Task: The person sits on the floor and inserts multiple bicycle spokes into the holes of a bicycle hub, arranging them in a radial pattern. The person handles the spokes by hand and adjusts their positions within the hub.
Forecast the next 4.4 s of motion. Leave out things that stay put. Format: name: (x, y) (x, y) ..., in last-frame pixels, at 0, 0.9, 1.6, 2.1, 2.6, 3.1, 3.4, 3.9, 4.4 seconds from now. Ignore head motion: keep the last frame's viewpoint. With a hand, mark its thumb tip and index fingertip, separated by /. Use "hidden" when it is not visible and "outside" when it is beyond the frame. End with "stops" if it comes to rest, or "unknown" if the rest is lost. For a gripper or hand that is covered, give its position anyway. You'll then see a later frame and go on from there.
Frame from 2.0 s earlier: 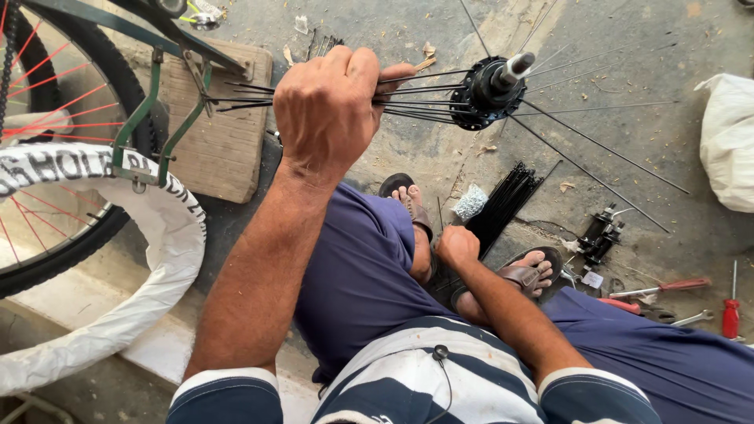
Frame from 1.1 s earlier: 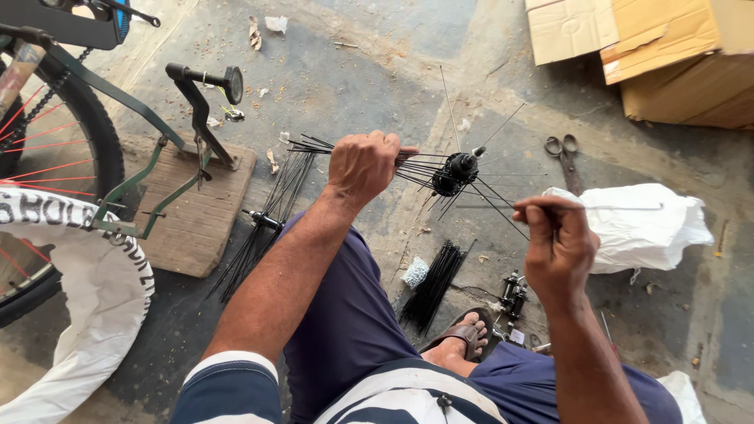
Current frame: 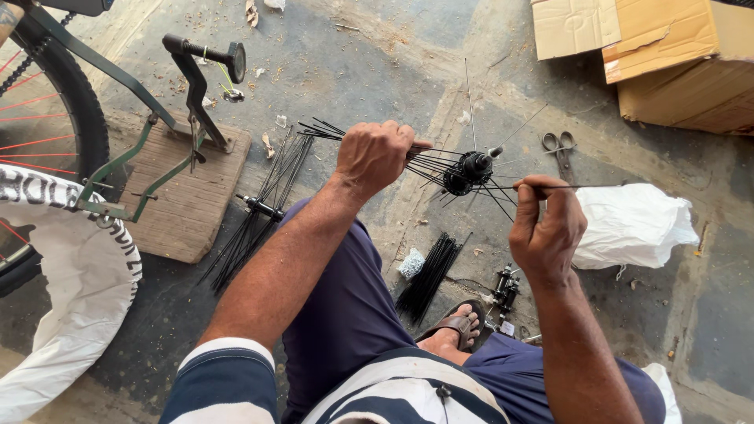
black bicycle hub with spokes: (469, 172) (469, 170) (459, 164) (476, 178) (468, 178) (485, 177) stops
single black spoke: hidden hidden (460, 265) (451, 280) (587, 280) (575, 259) (562, 237) (576, 212) (579, 213)
left hand: (427, 140)/(395, 151) (427, 143)/(389, 153) (413, 139)/(380, 148) (431, 149)/(410, 154) (406, 141)/(386, 162) (451, 145)/(414, 156) stops
right hand: (525, 183)/(529, 181) (461, 260)/(466, 252) (445, 283)/(457, 274) (447, 277)/(458, 267) (604, 261)/(602, 264) (598, 232)/(583, 235) (561, 230)/(564, 216) (570, 202)/(578, 195) (573, 203)/(583, 198)

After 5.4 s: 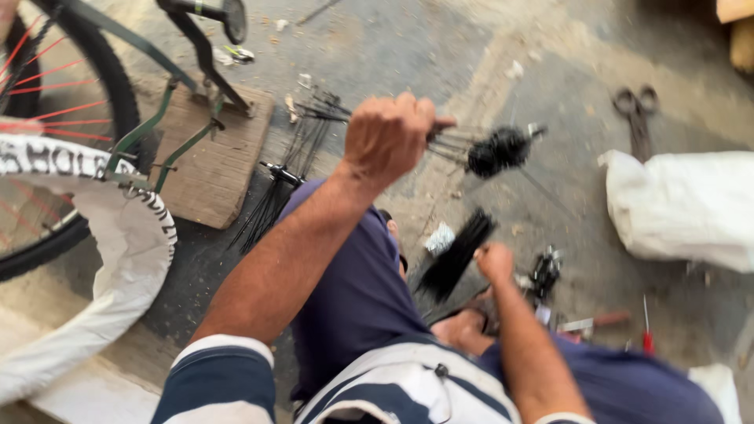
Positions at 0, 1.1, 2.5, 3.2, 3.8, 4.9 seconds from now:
black bicycle hub with spokes: (500, 152) (495, 154) (525, 170) (685, 251) (509, 141) (444, 163)
left hand: (451, 119)/(409, 132) (449, 118)/(409, 126) (498, 117)/(453, 108) outside (475, 61)/(461, 42) (372, 5)/outside
right hand: (460, 234)/(469, 233) (675, 173)/(683, 170) outside outside/(664, 138) (501, 256)/(497, 242) (486, 182)/(493, 174)

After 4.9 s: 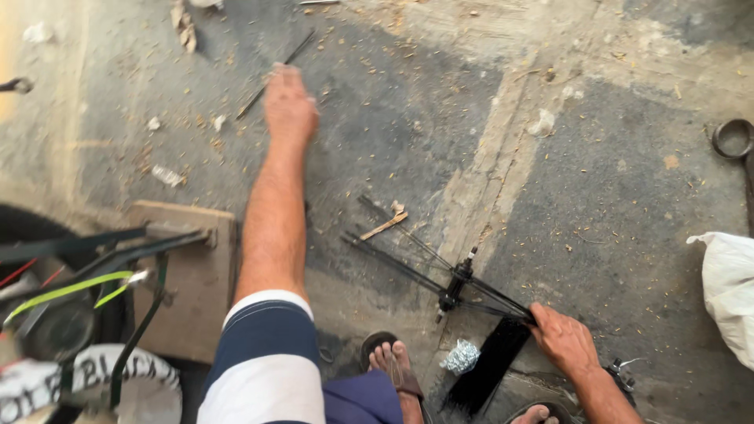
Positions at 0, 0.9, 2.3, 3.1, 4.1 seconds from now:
black bicycle hub with spokes: (456, 286) (460, 297) outside outside outside
single black spoke: (276, 74) (311, 137) hidden hidden outside
left hand: (316, 89)/(293, 48) (322, 127)/(327, 123) outside outside outside
right hand: (518, 316)/(526, 304) (523, 362)/(530, 334) outside outside outside

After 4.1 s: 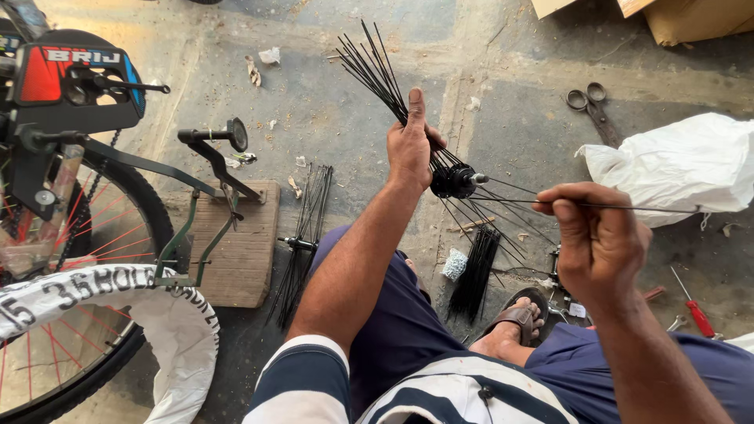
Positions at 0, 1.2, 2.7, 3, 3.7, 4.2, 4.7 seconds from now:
black bicycle hub with spokes: (452, 180) (436, 182) (454, 195) stops
small bunch of black spokes: hidden (487, 271) (578, 171) (542, 173) (601, 189) (599, 198) (539, 185)
left hand: (414, 94)/(424, 129) (397, 104)/(399, 133) (418, 95)/(430, 129) stops
right hand: (561, 200)/(569, 192) (478, 262)/(490, 264) (546, 174)/(532, 175) (509, 175)/(507, 175) (571, 180)/(566, 185) (569, 190)/(562, 194) (505, 176)/(514, 168)

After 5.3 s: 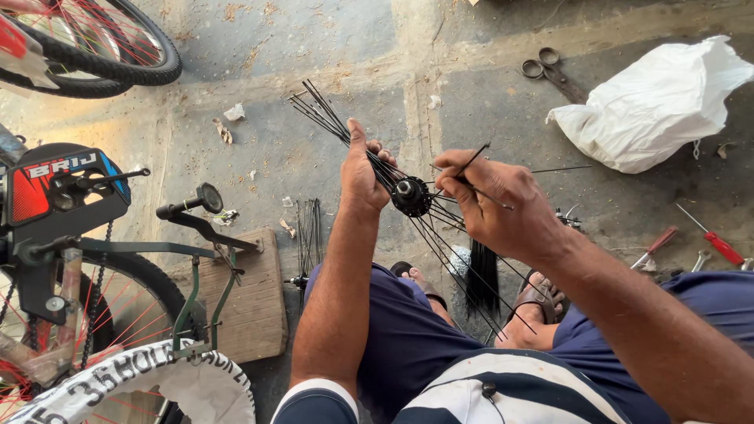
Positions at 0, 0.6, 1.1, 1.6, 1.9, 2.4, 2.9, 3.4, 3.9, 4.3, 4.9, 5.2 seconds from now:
black bicycle hub with spokes: (410, 196) (412, 200) (414, 200) (423, 196) (424, 194) (411, 191) (414, 187) (418, 179) (429, 170) (433, 165) stops
small bunch of black spokes: (464, 172) (462, 175) (440, 184) (495, 170) (481, 174) hidden hidden hidden hidden hidden hidden hidden
small bunch of black spokes: hidden hidden hidden hidden hidden hidden (502, 260) (591, 178) (533, 159) (560, 143) (537, 140) (530, 159)
left hand: (346, 117)/(368, 143) (351, 119)/(377, 147) (354, 119)/(377, 145) (358, 111)/(383, 142) (357, 112)/(383, 140) (327, 130)/(354, 147) (326, 131)/(352, 149) (334, 120)/(365, 140) (338, 112)/(371, 132) (340, 109)/(375, 127) stops
right hand: (447, 183)/(443, 163) (440, 183)/(441, 170) (442, 185)/(436, 172) (470, 175)/(469, 160) (450, 185)/(449, 163) (522, 220)/(526, 219) (496, 256)/(503, 244) (610, 149)/(601, 156) (557, 148)/(542, 151) (548, 144)/(534, 147) (507, 148)/(512, 118) (501, 160)/(515, 141)

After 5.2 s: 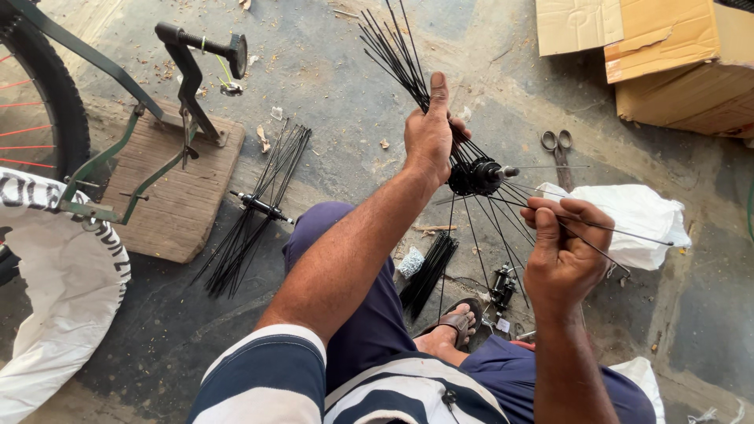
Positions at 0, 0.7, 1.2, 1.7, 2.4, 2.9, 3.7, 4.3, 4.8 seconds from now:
black bicycle hub with spokes: (476, 175) (477, 175) (478, 177) (472, 183) (395, 148) (354, 87) (259, 203) (270, 195) (270, 195)
small bunch of black spokes: (571, 224) (629, 264) (523, 214) hidden hidden hidden hidden hidden hidden
left hand: (437, 72)/(447, 109) (437, 74)/(445, 110) (439, 74)/(448, 110) (499, 108)/(482, 135) (482, 96)/(438, 120) (346, 27)/(356, 30) (195, 216)/(210, 194) (222, 259)/(240, 263) (240, 265)/(239, 269)
right hand: (546, 210)/(568, 202) (628, 251)/(651, 242) (516, 219)/(544, 192) (554, 264)/(571, 247) (490, 305)/(498, 290) (481, 300)/(488, 287) (474, 304)/(480, 289) (512, 291)/(516, 293) (496, 304)/(515, 303)

